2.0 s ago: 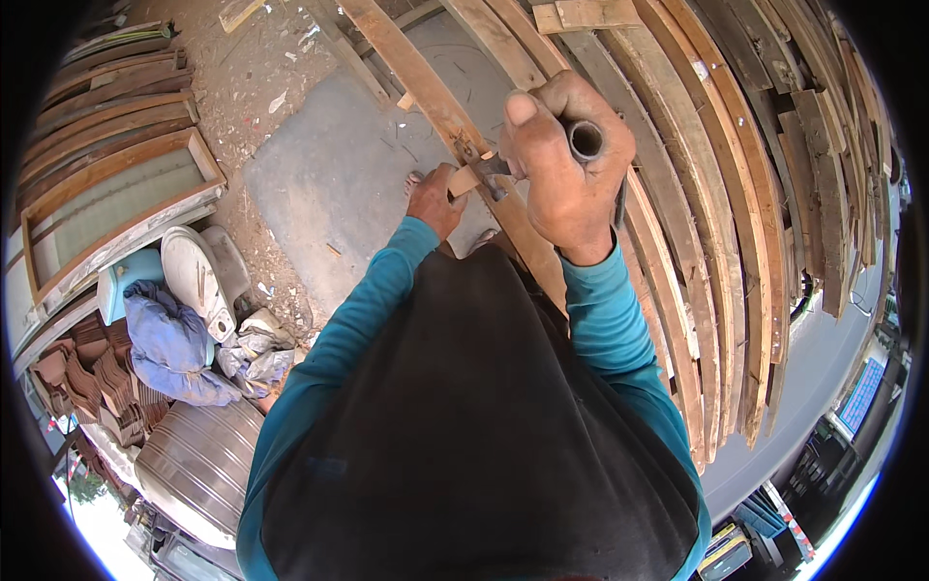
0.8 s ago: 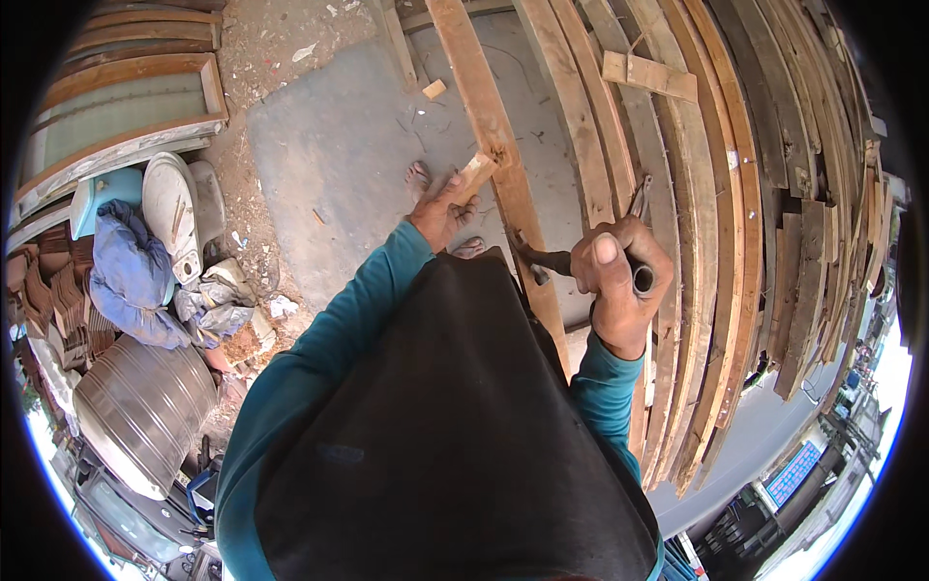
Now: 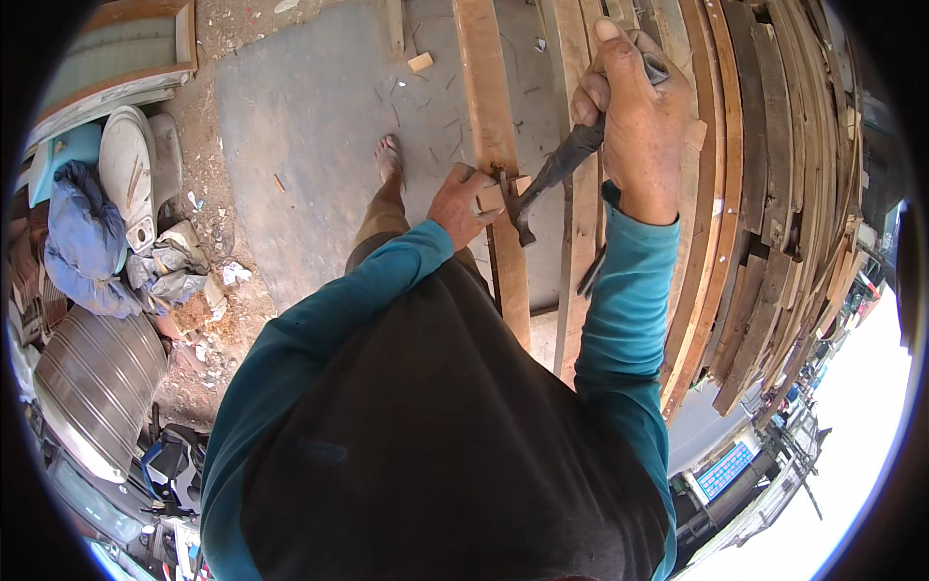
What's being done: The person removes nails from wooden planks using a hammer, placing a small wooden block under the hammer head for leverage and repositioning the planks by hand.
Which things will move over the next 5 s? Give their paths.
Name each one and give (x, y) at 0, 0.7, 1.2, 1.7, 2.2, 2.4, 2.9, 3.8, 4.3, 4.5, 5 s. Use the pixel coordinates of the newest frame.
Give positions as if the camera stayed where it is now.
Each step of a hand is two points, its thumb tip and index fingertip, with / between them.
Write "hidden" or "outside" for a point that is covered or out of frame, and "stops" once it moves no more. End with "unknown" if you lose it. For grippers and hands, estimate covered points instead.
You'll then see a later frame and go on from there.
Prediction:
claw hammer with black pipe handle: (569, 155) (559, 124) (589, 247) (572, 284) (594, 260) (588, 297) (587, 303) (651, 351) (616, 355) (619, 385) (623, 398)
small wooden block: (498, 195) (506, 205) (497, 213) (503, 236) (507, 223) (506, 199) (500, 225) (522, 220) (508, 243) stops
left hand: (496, 209)/(489, 183) (502, 221)/(492, 192) (506, 231)/(492, 200) (507, 237)/(491, 207) (513, 248)/(501, 213) (504, 223)/(490, 194) (494, 239)/(488, 214) (506, 245)/(497, 223) (507, 259)/(499, 227) (505, 247)/(494, 218) (500, 250)/(493, 224)
right hand: (603, 27)/(602, 73) outside/(583, 15) (645, 131)/(646, 176) (635, 178)/(628, 214) (662, 230)/(651, 256) (662, 292)/(649, 304) (666, 239)/(645, 245) (680, 357)/(667, 355) (681, 324)/(658, 332) (670, 378)/(653, 378) (670, 401)/(653, 397)

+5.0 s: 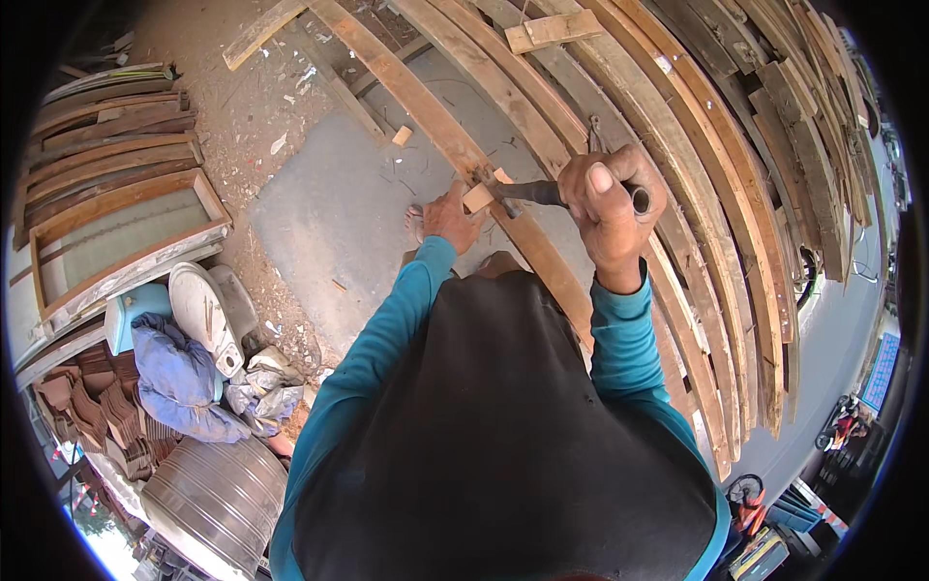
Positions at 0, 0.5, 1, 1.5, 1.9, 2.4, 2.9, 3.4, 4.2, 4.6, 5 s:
claw hammer with black pipe handle: (540, 192) (611, 221) (634, 217) (574, 195) (479, 107) (371, 98) (380, 95) (406, 131) (379, 101) (393, 126) (418, 138)
small wooden block: (480, 195) (494, 188) (508, 165) (493, 171) (461, 190) (499, 195) (514, 192) (518, 201) (520, 196) (517, 196) (490, 220)
left hand: (482, 206)/(462, 187) (493, 206)/(470, 185) (509, 176)/(512, 182) (492, 188)/(493, 183) (455, 201)/(463, 208) (493, 214)/(490, 202) (512, 211)/(501, 198) (515, 221)/(503, 204) (515, 219)/(502, 198) (512, 219)/(500, 196) (485, 241)/(478, 222)
right hand: (602, 157)/(600, 182) (723, 226)/(702, 238) (740, 233)/(717, 240) (651, 172)/(632, 185) (465, 40)/(488, 68) (310, 82)/(336, 82) (308, 75)/(331, 75) (362, 86)/(387, 90) (313, 84)/(335, 85) (354, 98)/(377, 93) (422, 146)/(435, 133)

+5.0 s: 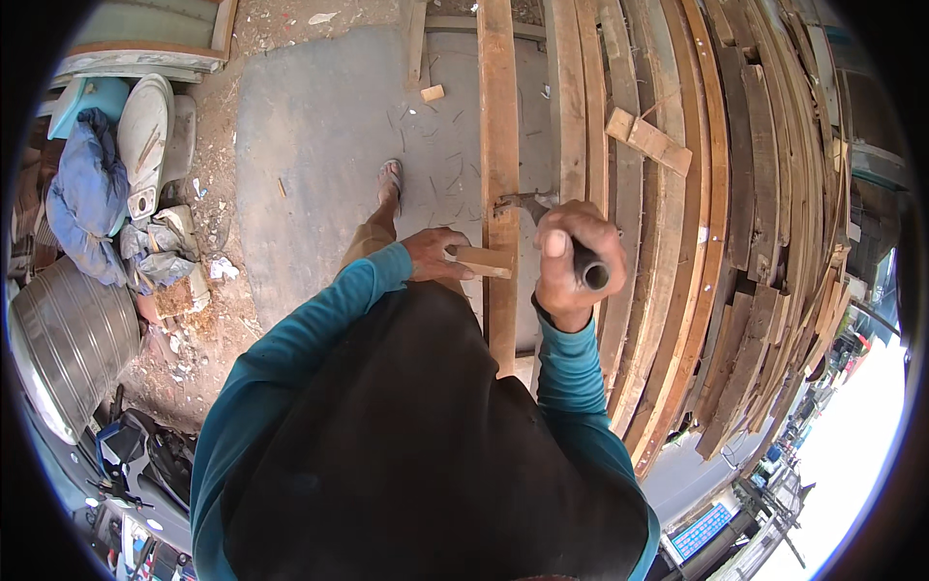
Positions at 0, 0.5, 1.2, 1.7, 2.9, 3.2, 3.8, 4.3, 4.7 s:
claw hammer with black pipe handle: (543, 215) (568, 172) (569, 219) (547, 288) (548, 132) (548, 109) (548, 70) (694, 291) (583, 454)
small wooden block: (482, 261) (476, 158) (487, 172) (485, 178) (490, 153) (493, 164) (486, 160) (431, 188) (454, 210)
left hand: (470, 283)/(466, 251) (466, 179)/(454, 153) (480, 185)/(475, 160) (475, 194)/(467, 166) (460, 162)/(471, 145) (463, 173)/(472, 153) (457, 170)/(465, 147) (434, 206)/(422, 197) (444, 227)/(436, 211)
right hand: (546, 231)/(558, 222) (650, 199)/(632, 187) (619, 324)/(599, 274) (590, 400)/(574, 343) (606, 107)/(595, 117) (568, 33)/(582, 63) outside (756, 315)/(718, 315) (616, 517)/(600, 500)

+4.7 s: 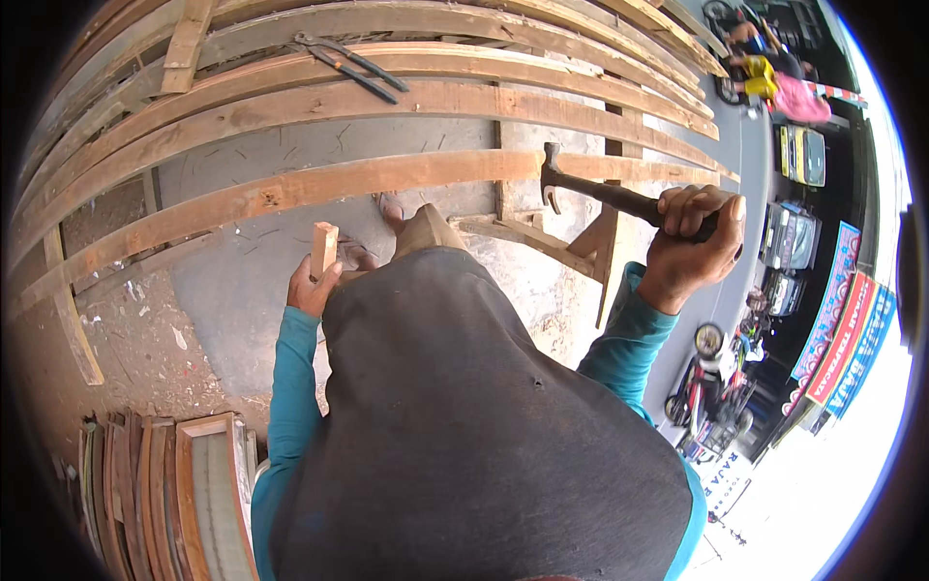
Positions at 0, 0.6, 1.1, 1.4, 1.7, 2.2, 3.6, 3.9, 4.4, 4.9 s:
claw hammer with black pipe handle: (617, 198) (672, 228) (724, 326) (693, 362) (689, 363) (703, 366) (788, 254) (786, 241) (797, 219) (789, 214)
small wooden block: (324, 248) (364, 276) (430, 325) (460, 328) (486, 372) (621, 300) (671, 279) (714, 227) (709, 200) (710, 203)
left hand: (338, 265)/(329, 260) (381, 281)/(370, 285) (444, 320)/(430, 319) (470, 334)/(457, 330) (497, 372)/(487, 369) (626, 299)/(613, 296) (678, 276)/(665, 282) (718, 231)/(708, 233) (712, 205)/(705, 207) (714, 206)/(706, 206)
right hand: (737, 198)/(697, 207) (681, 230)/(670, 231) (744, 318)/(731, 315) (706, 357)/(696, 355) (702, 359)/(692, 356) (713, 358)/(705, 359) (804, 262)/(795, 255) (801, 236)/(792, 233) (807, 211)/(802, 209) (800, 207)/(793, 205)

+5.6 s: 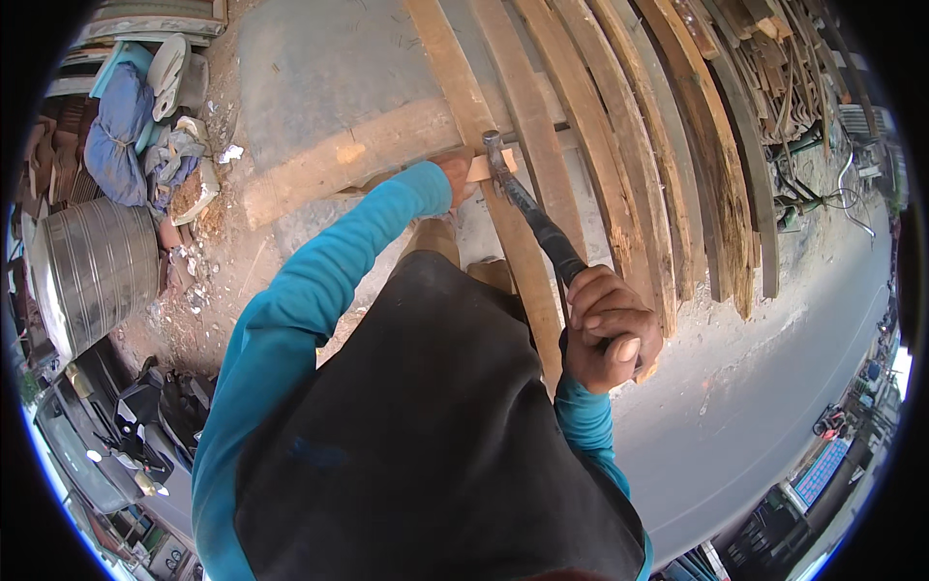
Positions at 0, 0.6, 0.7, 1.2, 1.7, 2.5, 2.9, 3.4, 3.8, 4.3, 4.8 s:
claw hammer with black pipe handle: (549, 235) (530, 175) (544, 197) (529, 120) (499, 38) (497, 46) (492, 73) (428, 34) outside (458, 13) outside
small wooden block: (486, 166) (468, 156) (475, 153) (487, 146) (473, 142) (465, 139) (470, 142) (468, 137) (455, 121) (470, 120) (476, 112)
left hand: (470, 188)/(463, 162) (456, 175)/(448, 151) (461, 173)/(460, 144) (463, 170)/(457, 139) (458, 155)/(456, 134) (451, 155)/(451, 131) (447, 160)/(440, 133) (445, 142)/(434, 121) (429, 124)/(421, 105) (437, 118)/(432, 100) (438, 113)/(434, 95)
right hand: (619, 360)/(594, 316) (578, 210)/(561, 224) (604, 267)/(580, 269) (620, 140)/(596, 186) (535, 8)/(540, 60) outside/(527, 29) outside outside/(494, 23) outside outside outside

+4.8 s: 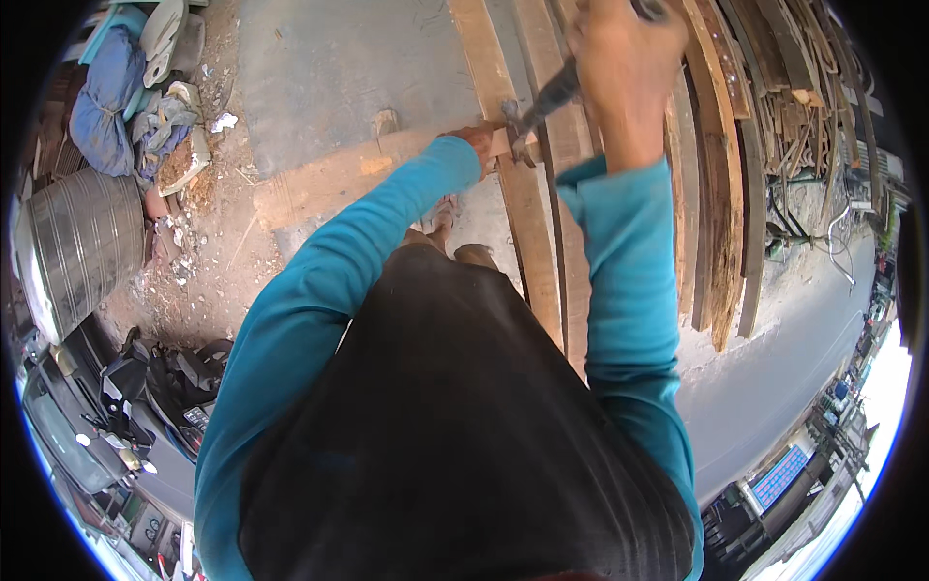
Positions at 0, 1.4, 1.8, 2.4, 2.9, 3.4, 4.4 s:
claw hammer with black pipe handle: (556, 90) (561, 26) (563, 36) (676, 217) (704, 368) (661, 416) (682, 421)
small wooden block: (501, 141) (493, 113) (451, 153) (369, 192) stops
long reddish-brown wooden plank: (480, 46) (480, 46) (480, 46) (480, 46) (480, 46) (480, 46) (480, 72)
thin metal nail: hidden hidden hidden (580, 240) (471, 138) hidden hidden
left hand: (482, 162)/(477, 139) (476, 173)/(474, 146) (437, 178)/(427, 148) (514, 221)/(507, 174) (475, 157)/(465, 156) (526, 266)/(523, 263) (538, 244)/(525, 237)
right hand: (570, 18)/(569, 60) outside outside (818, 198)/(791, 209) (756, 401)/(739, 396) (698, 449)/(680, 449) (673, 431)/(666, 426)

